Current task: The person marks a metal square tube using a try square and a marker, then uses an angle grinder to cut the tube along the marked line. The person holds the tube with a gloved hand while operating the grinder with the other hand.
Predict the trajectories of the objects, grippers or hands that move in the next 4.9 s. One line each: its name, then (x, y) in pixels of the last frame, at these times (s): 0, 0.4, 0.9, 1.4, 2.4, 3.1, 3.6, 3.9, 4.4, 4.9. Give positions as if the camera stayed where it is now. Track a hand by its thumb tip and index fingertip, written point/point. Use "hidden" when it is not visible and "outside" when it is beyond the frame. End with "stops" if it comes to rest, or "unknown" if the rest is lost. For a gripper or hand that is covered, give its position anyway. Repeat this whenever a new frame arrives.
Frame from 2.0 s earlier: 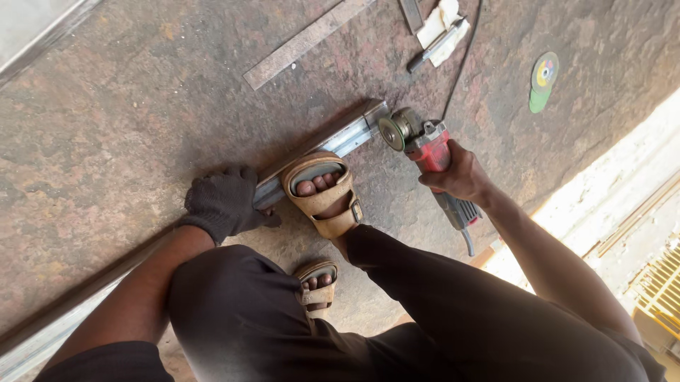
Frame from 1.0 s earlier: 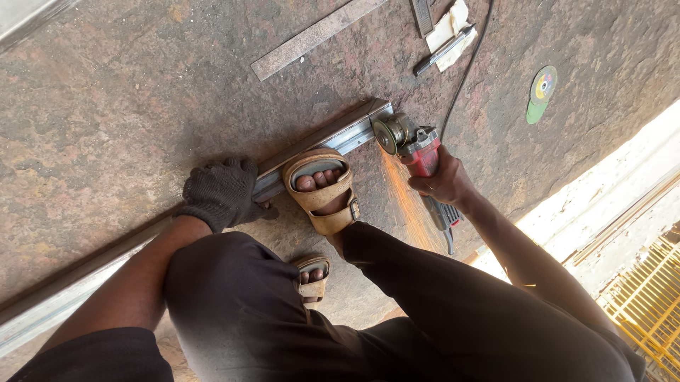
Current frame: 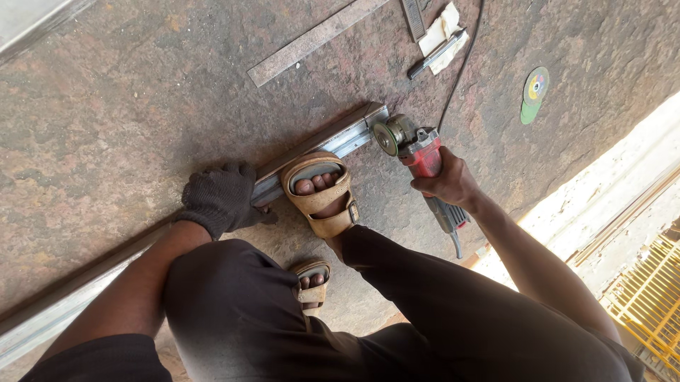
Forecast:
left hand: (274, 221)/(241, 169) (272, 221)/(241, 170) (271, 222)/(243, 169) (268, 219)/(241, 170) (269, 220)/(242, 172) (267, 203)/(245, 168) (271, 207)/(243, 166) (271, 208)/(244, 166) (270, 205)/(245, 166) (267, 205)/(242, 164)

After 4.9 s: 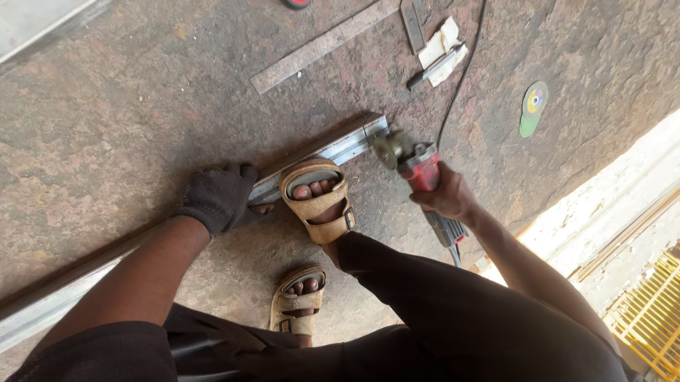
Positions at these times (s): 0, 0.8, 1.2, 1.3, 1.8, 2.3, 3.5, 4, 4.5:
red and black angle grinder: (423, 175) (419, 174) (429, 168) (434, 163) (442, 157) (439, 161) (443, 161) (446, 166) (421, 186)
long metal square tube: (336, 145) (338, 145) (339, 143) (337, 143) (331, 141) (333, 141) (350, 145) (349, 135) (356, 134)
left hand: (268, 209)/(243, 169) (271, 209)/(246, 169) (270, 209)/(247, 166) (269, 213)/(251, 159) (270, 214)/(246, 174) (271, 215)/(246, 170) (278, 188)/(270, 167) (284, 187)/(271, 159) (311, 202)/(291, 156)
right hand: (414, 196)/(428, 175) (409, 195)/(423, 172) (419, 190)/(432, 170) (423, 184)/(437, 164) (430, 181)/(445, 158) (428, 187)/(444, 161) (431, 184)/(447, 164) (432, 187)/(445, 170) (410, 200)/(418, 190)

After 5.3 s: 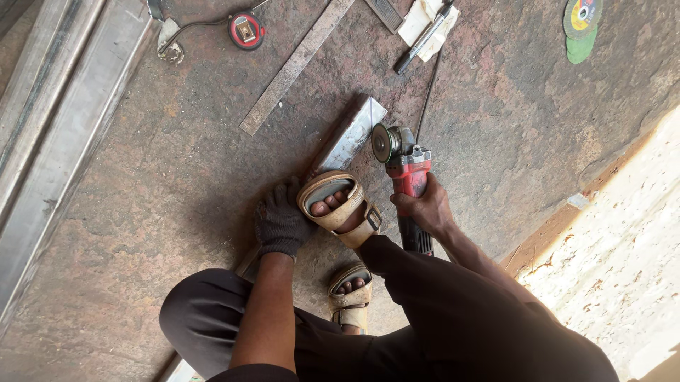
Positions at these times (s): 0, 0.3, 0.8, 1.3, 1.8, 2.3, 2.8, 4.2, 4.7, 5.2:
red and black angle grinder: (409, 178) (409, 176) (428, 175) (433, 153) (415, 178) (409, 177) (408, 180) (408, 179) (405, 177) (405, 174)
left hand: (316, 207)/(292, 176) (317, 206)/(293, 176) (319, 217)/(293, 181) (316, 213)/(290, 176) (345, 159)/(329, 146) (349, 162)/(333, 165) (346, 163)/(330, 167) (342, 165)/(327, 166) (341, 167)/(325, 163) (340, 170)/(323, 162)
right hand: (395, 199)/(410, 183) (395, 197)/(410, 181) (409, 186)/(421, 163) (416, 169)/(426, 149) (403, 193)/(418, 176) (396, 197)/(412, 181) (395, 200)/(409, 182) (394, 198)/(408, 179) (392, 195)/(407, 178) (391, 191)/(406, 173)

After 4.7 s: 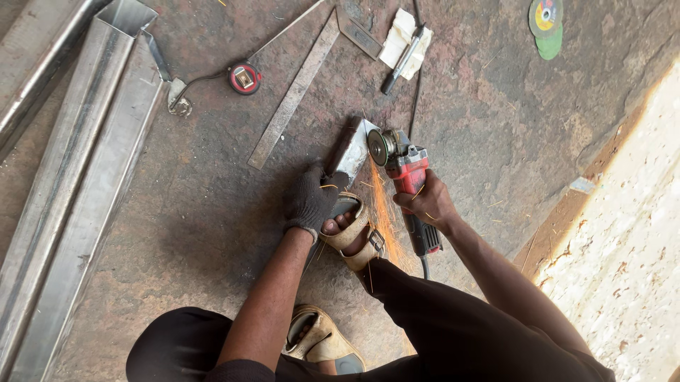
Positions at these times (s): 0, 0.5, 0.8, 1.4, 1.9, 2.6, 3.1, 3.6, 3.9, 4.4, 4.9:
red and black angle grinder: (410, 179) (409, 176) (410, 173) (406, 167) (406, 163) (413, 157) (413, 184) (413, 184) (412, 184) (411, 184) (419, 174)
left hand: (346, 174)/(330, 172) (345, 177)/(328, 170) (345, 178)/(328, 177) (343, 181)/(327, 181) (339, 183)/(327, 182) (334, 186)/(327, 183) (337, 182)/(328, 180) (344, 181)/(329, 178) (339, 179)/(330, 177) (346, 179)/(330, 176) (335, 180)/(330, 174)
right hand: (398, 198)/(412, 180) (397, 194)/(411, 176) (397, 191)/(411, 173) (394, 187)/(408, 167) (394, 184)/(409, 165) (401, 174)/(413, 156) (402, 202)/(415, 186) (400, 201)/(415, 182) (399, 201)/(413, 183) (399, 201)/(413, 184) (407, 194)/(419, 176)

